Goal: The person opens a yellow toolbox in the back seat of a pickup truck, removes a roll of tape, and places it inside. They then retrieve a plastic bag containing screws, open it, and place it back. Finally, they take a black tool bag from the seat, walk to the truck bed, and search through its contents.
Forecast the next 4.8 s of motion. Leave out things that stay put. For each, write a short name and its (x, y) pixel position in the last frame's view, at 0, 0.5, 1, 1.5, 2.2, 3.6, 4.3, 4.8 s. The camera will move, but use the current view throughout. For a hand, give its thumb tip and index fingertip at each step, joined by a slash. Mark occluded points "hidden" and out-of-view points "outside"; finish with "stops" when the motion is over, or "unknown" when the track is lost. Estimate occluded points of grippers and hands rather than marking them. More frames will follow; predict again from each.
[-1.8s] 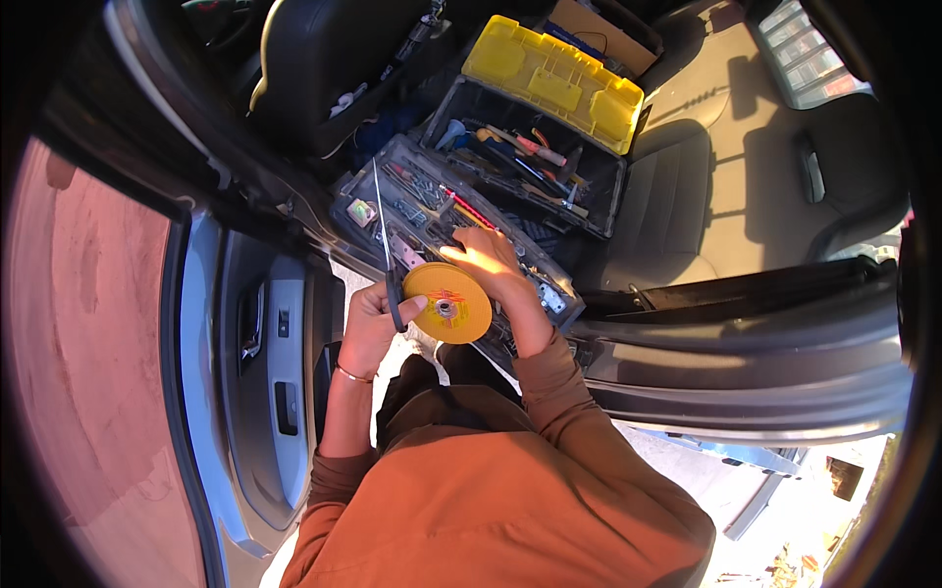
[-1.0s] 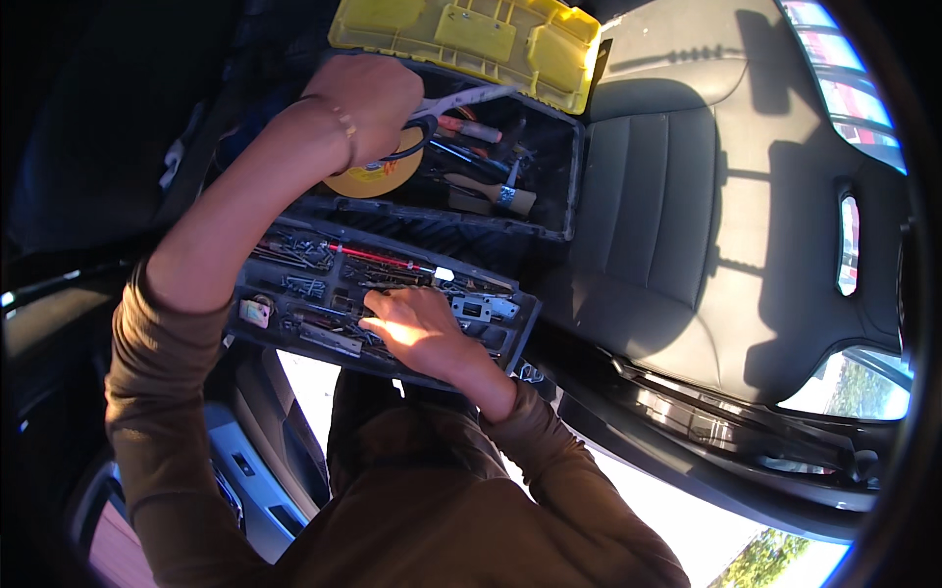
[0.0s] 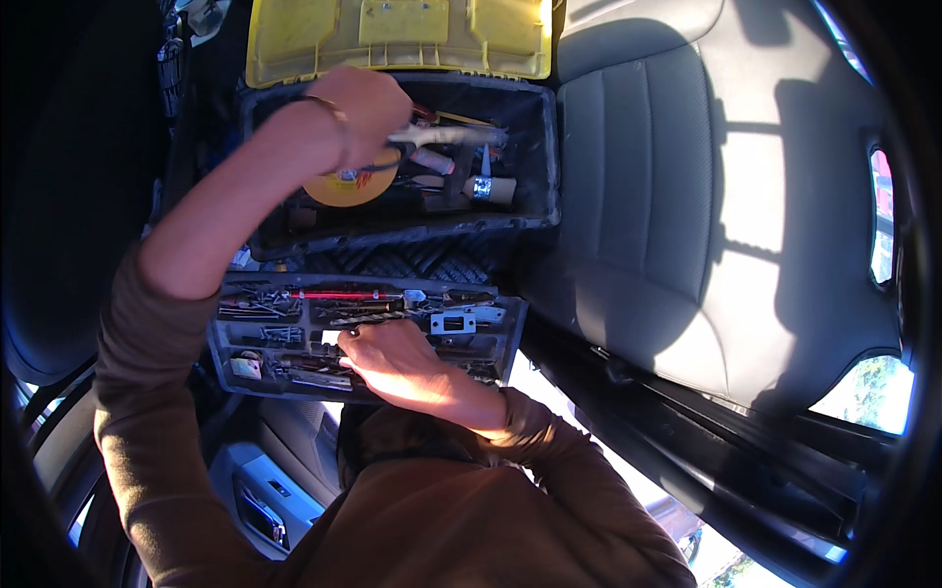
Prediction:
yellow cutting discs: (350, 173) (213, 195) (207, 276) (252, 311) (281, 301) (512, 152) (488, 141) (488, 141)
black-handled scissors: (419, 135) (144, 153) (118, 286) (176, 288) (220, 263) (354, 137) (341, 141) (341, 141)
grey organizer tray with small parts: (361, 335) (363, 323) (387, 175) (400, 161) (400, 166) (380, 168) stops
yellow toolbox lid: (400, 32) (400, 32) (400, 32) (400, 32) (400, 32) (400, 32) (378, 24) (388, 13)
left hand: (365, 143)/(366, 132) (180, 191)/(177, 176) (170, 296)/(165, 290) (222, 318)/(218, 318) (260, 302)/(257, 294) (328, 160)/(320, 144) (323, 218)/(315, 213) (314, 311)/(316, 309)
right hand: (346, 362)/(352, 346) (357, 352)/(367, 337) (409, 199)/(409, 175) (432, 177)/(434, 168) (421, 157)/(435, 145) (548, 142)/(542, 140) outside outside

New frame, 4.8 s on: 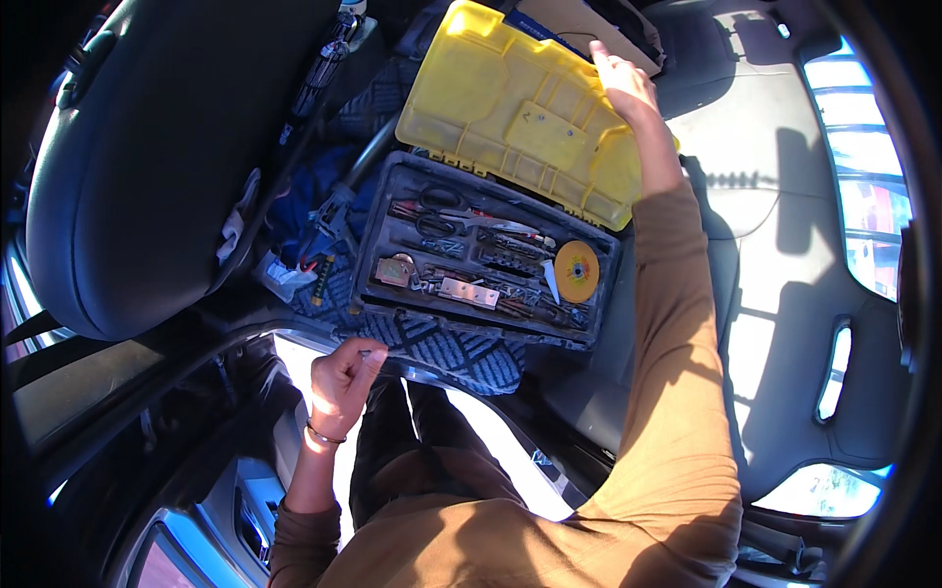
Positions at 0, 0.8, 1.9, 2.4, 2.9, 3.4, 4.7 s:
yellow toolbox lid: (537, 125) (502, 256) stops
black and teal battery charger: hidden (603, 91) (603, 91) (596, 92) (582, 52) (535, 23) (547, 24)
left hand: (380, 353)/(378, 350) (444, 243)/(427, 251) (442, 268)/(425, 271) (438, 275)/(421, 278) (427, 282)/(413, 284) (417, 276)/(399, 285) (430, 275)/(413, 280)
right hand: (595, 41)/(602, 60) (549, 259)/(545, 254) (613, 113)/(621, 120) (597, 87)/(628, 100) (577, 55)/(603, 50) (519, 46)/(548, 20) (560, 114)/(579, 113)

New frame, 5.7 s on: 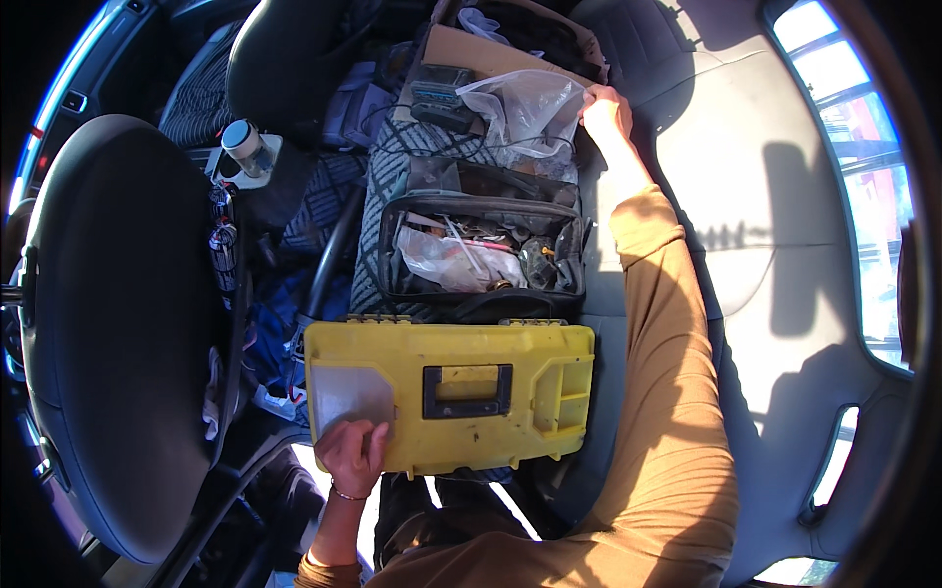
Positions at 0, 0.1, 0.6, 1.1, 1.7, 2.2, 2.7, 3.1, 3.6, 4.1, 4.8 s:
clear zip bag of hardware: (525, 115) (522, 113) (522, 113) (523, 86) (530, 114) (512, 122) (506, 135) stops
white plastic bag of screws: (563, 145) (563, 145) (563, 145) (563, 145) (563, 145) (563, 145) (563, 145) (563, 145) (568, 146) (588, 107) (584, 144)
right hand: (581, 93)/(586, 95) (574, 97)/(589, 96) (522, 157)/(532, 155) (555, 99)/(556, 100) (585, 151)/(594, 146) (501, 154)/(519, 131) (497, 185)/(497, 175) (576, 147)/(587, 138) (572, 145)/(568, 149) (605, 106)/(609, 105) (566, 141)/(573, 135)

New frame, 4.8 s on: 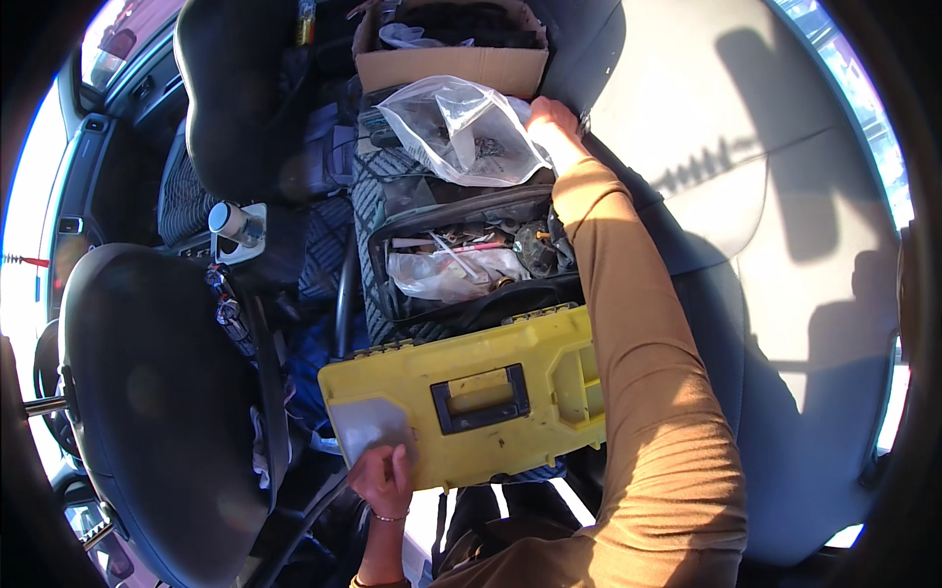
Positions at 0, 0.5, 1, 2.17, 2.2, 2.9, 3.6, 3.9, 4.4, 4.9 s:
white plastic bag of screws: (525, 118) (505, 116) outside (446, 557) (449, 557) (493, 561) (480, 550) (465, 554) (462, 530) (440, 523)
left hand: (397, 443)/(392, 454) (407, 441)/(397, 450) (402, 430)/(398, 438) (369, 553)/(356, 523) (379, 555)/(363, 524) (430, 552)/(429, 512) (404, 559)/(399, 540) (395, 556)/(386, 533) (403, 554)/(391, 532) (389, 523)/(373, 503)
right hand: (532, 117)/(538, 108) (577, 67)/(571, 58) (481, 282)/(462, 230) (600, 582)/(588, 528) (608, 585)/(594, 523) (615, 502)/(602, 498) (600, 568)/(611, 504) (566, 553)/(605, 488) (505, 556)/(527, 549) (458, 444)/(442, 433)

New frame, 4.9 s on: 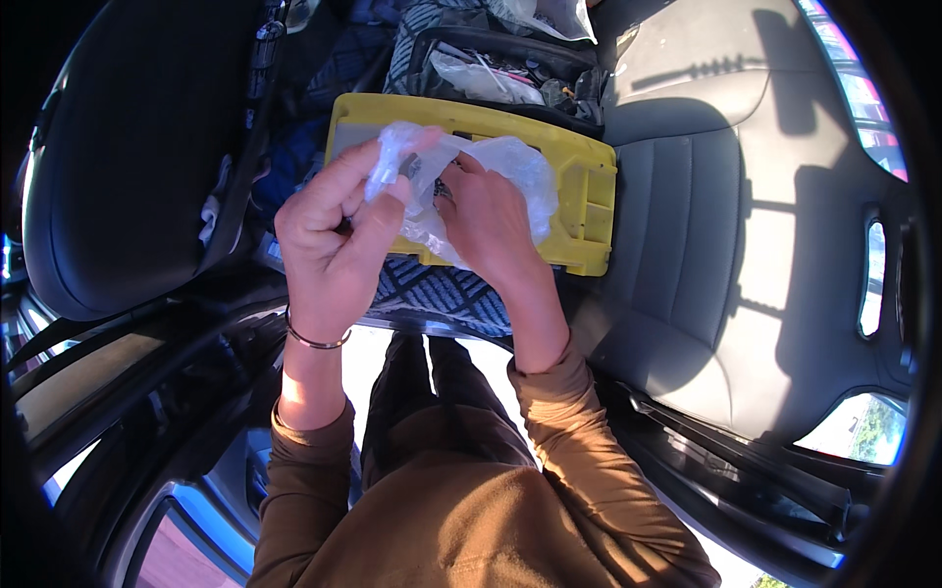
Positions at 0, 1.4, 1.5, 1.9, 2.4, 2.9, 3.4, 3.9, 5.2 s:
white plastic bag of screws: (468, 191) (473, 205) (472, 206) (465, 203) (465, 194) (461, 196) (455, 193) (448, 185) (457, 180)
left hand: (399, 184)/(406, 128) (417, 246)/(423, 194) (416, 237)/(422, 184) (372, 199)/(411, 180) (369, 195)/(423, 182) (357, 211)/(409, 194) (356, 206)/(401, 182) (322, 152)/(349, 203) (405, 167)/(396, 158)
right hand: (458, 203)/(443, 190) (472, 231)/(470, 219) (474, 229)/(472, 219) (483, 220)/(485, 211) (482, 226)/(480, 220) (487, 231)/(483, 221) (462, 254)/(463, 238) (477, 202)/(494, 156) (477, 175)/(478, 159)

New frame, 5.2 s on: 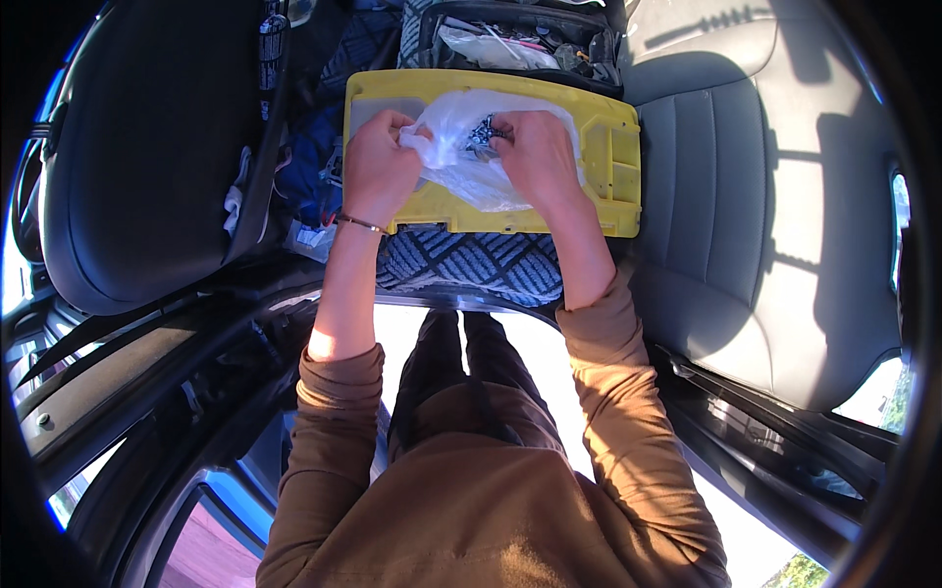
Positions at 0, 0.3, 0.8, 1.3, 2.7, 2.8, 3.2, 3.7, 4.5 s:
white plastic bag of screws: (478, 147) (471, 141) (482, 146) (483, 131) (511, 138) stops
a few small metal screws: hidden hidden (424, 195) hidden hidden hidden hidden hidden (481, 206)
left hand: (424, 137)/(414, 131) (386, 132)/(404, 163) (428, 151)/(459, 152) (453, 124)/(431, 133) (470, 185)/(489, 219) (468, 181)/(501, 215) (478, 178)/(513, 202) (472, 173)/(484, 155) (475, 150)/(508, 175)
right hand: (499, 141)/(498, 125) (499, 140)/(500, 126) (521, 149)/(516, 133) (507, 163)/(523, 100) (511, 147)/(519, 142) (515, 168)/(525, 161) (532, 160)/(533, 149) (511, 134)/(511, 128) (527, 161)/(530, 141)

